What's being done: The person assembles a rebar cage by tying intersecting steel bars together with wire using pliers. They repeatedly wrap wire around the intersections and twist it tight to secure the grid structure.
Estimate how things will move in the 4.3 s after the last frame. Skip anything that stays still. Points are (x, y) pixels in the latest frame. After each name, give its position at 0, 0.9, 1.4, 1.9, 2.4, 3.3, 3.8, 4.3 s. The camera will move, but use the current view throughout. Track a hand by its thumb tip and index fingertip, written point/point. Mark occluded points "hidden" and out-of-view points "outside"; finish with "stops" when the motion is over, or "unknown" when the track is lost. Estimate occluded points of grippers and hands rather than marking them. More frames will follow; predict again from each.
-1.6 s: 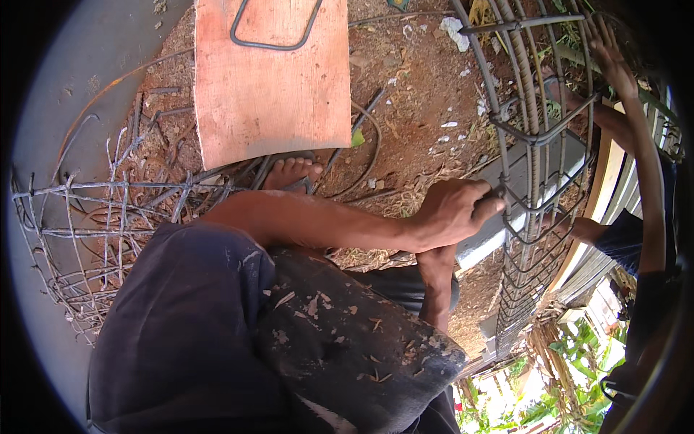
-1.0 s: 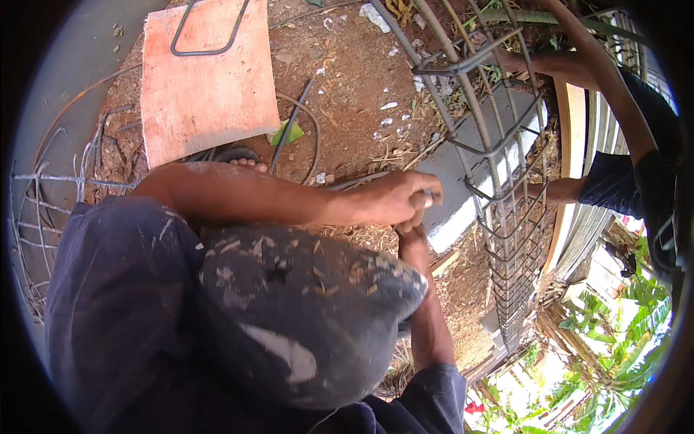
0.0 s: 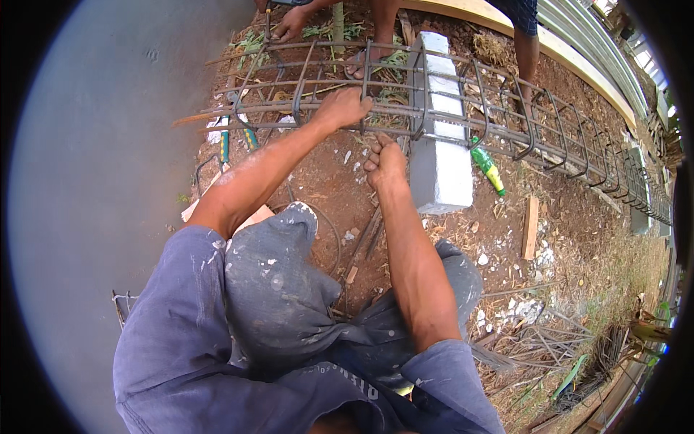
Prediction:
thin tie wire piece: (380, 132) (369, 112) (358, 109) (354, 108) (350, 109) (372, 126) (378, 110) (375, 112)
left hand: (372, 99)/(356, 100) (355, 117)/(373, 108) (353, 92)/(356, 101) (341, 100)/(342, 110) (345, 101)/(347, 98) (365, 115)/(362, 90) (365, 110)/(368, 87) (364, 107)/(371, 84)
right hand: (381, 137)/(376, 131) (371, 111)/(368, 114) (350, 114)/(364, 120) (351, 112)/(356, 118) (346, 114)/(350, 118) (385, 128)/(380, 135) (390, 100)/(394, 101) (386, 112)/(391, 115)

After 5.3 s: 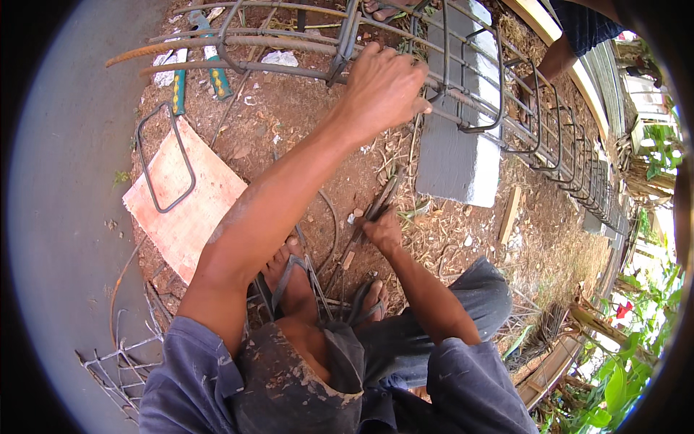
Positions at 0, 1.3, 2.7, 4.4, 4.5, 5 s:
rusty steel tying pliers: (376, 208) (503, 97) (455, 152) (495, 156) (496, 143) (513, 98)
thin tie wire piece: hidden (458, 93) (448, 99) (443, 98) (448, 92) (449, 91)
left hand: (419, 108)/(411, 77) (450, 109)/(433, 97) (461, 191)/(475, 183) (535, 171)/(541, 163) (536, 152)/(541, 144) (532, 99)/(532, 93)
right hand: (363, 218)/(390, 206) (555, 122)/(519, 84) (440, 197)/(442, 204) (530, 190)/(525, 207) (521, 204)/(534, 189) (548, 100)/(553, 93)

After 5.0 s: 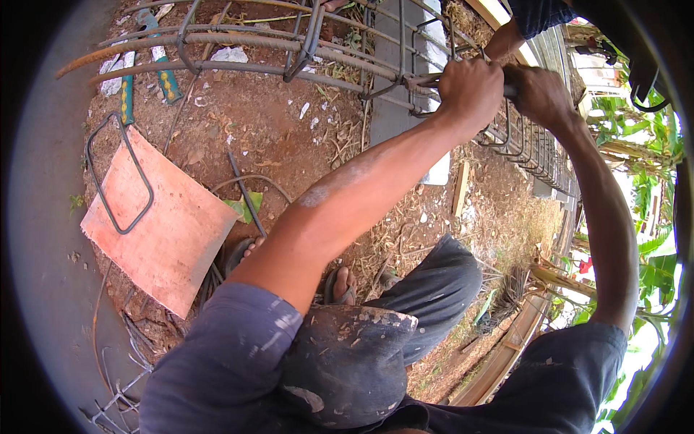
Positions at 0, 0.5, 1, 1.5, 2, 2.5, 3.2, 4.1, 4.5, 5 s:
rusty steel tying pliers: (466, 85) (460, 134) (466, 88) (466, 89) (445, 132) (462, 151) (434, 190) hidden hidden hidden
left hand: (484, 85)/(484, 79) (475, 141)/(498, 124) (479, 83)/(482, 68) (474, 100)/(473, 94) (458, 138)/(472, 129) (455, 134)/(477, 126) (387, 127)/(429, 119) (301, 284)/(302, 283) (317, 279)/(311, 280) (310, 252)/(303, 242)
right hand: (500, 85)/(505, 78) (484, 152)/(477, 162) (510, 84)/(509, 55) (512, 96)/(504, 89) (451, 172)/(453, 161) (449, 164)/(451, 164) (429, 208)/(421, 218) (387, 285)/(389, 284) (385, 289)/(386, 289) (391, 293)/(390, 293)

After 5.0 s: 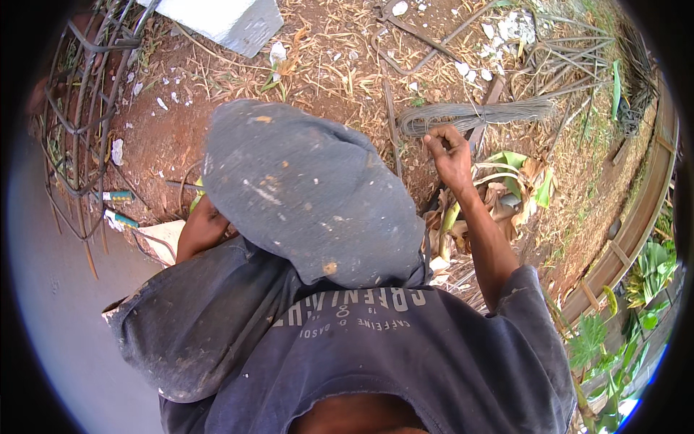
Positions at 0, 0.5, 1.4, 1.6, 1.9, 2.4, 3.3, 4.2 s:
thin tie wire strand: (427, 132) (438, 129) (270, 75) (252, 58) hidden (578, 107) (584, 110) (578, 56)
left hand: (232, 206)/(233, 195) (289, 157)/(292, 147) (350, 131)/(351, 121) (356, 132)/(357, 121) (401, 70)/(402, 71) unknown
right hand: (427, 138)/(430, 138) (429, 133)/(434, 138) (267, 114)/(272, 118) (299, 82)/(314, 78) unknown

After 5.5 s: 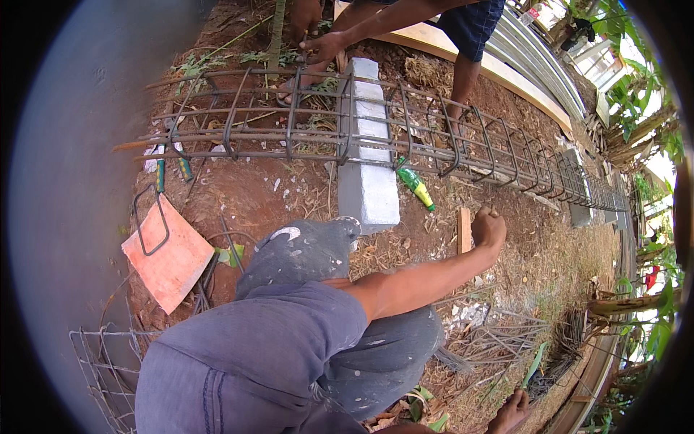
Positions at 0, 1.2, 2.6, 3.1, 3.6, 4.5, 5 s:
thin tie wire strand: (504, 298) (488, 312) (512, 335) (500, 335) (503, 333) (457, 328) (479, 320)
left hand: (494, 217)/(495, 222) (479, 232)/(476, 218) (520, 303)/(505, 313) (511, 281)/(509, 298) (518, 279)/(514, 278) (482, 269)/(483, 268) (477, 235)/(478, 233)
right hand: (519, 392)/(517, 389) (501, 430)/(494, 424) (512, 367)/(509, 372) (489, 375)/(490, 355) (494, 360)/(493, 351) (435, 384)/(428, 381) (479, 397)/(474, 392)

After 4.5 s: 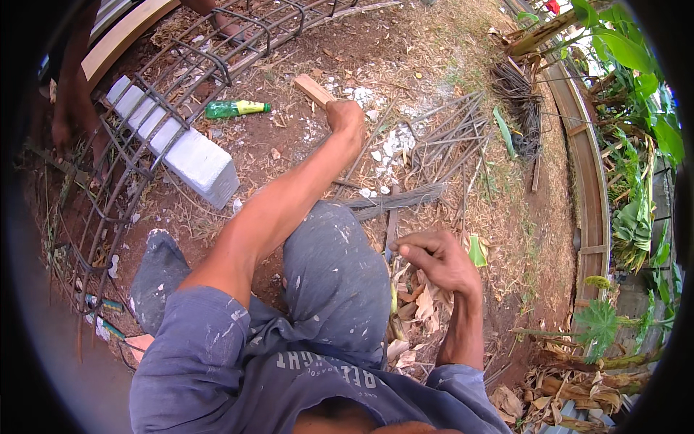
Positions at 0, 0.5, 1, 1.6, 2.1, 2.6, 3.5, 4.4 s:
thin tie wire strand: (375, 179) (389, 152) (340, 165) (350, 136) (316, 142) (293, 165) (279, 171) (175, 160)
left hand: (349, 108)/(351, 105) (316, 87)/(316, 85) (259, 75)/(261, 77) (237, 100)/(248, 102) (276, 114)/(286, 117) (133, 149)/(130, 174) (133, 155)/(133, 177) (148, 181)/(135, 163)
right hand: (405, 249)/(399, 251) (466, 219)/(457, 218) (432, 236)/(431, 237) (503, 145)/(493, 144) (335, 140)/(335, 124) (302, 155)/(291, 154) (283, 172)/(274, 172) (187, 170)/(181, 165)

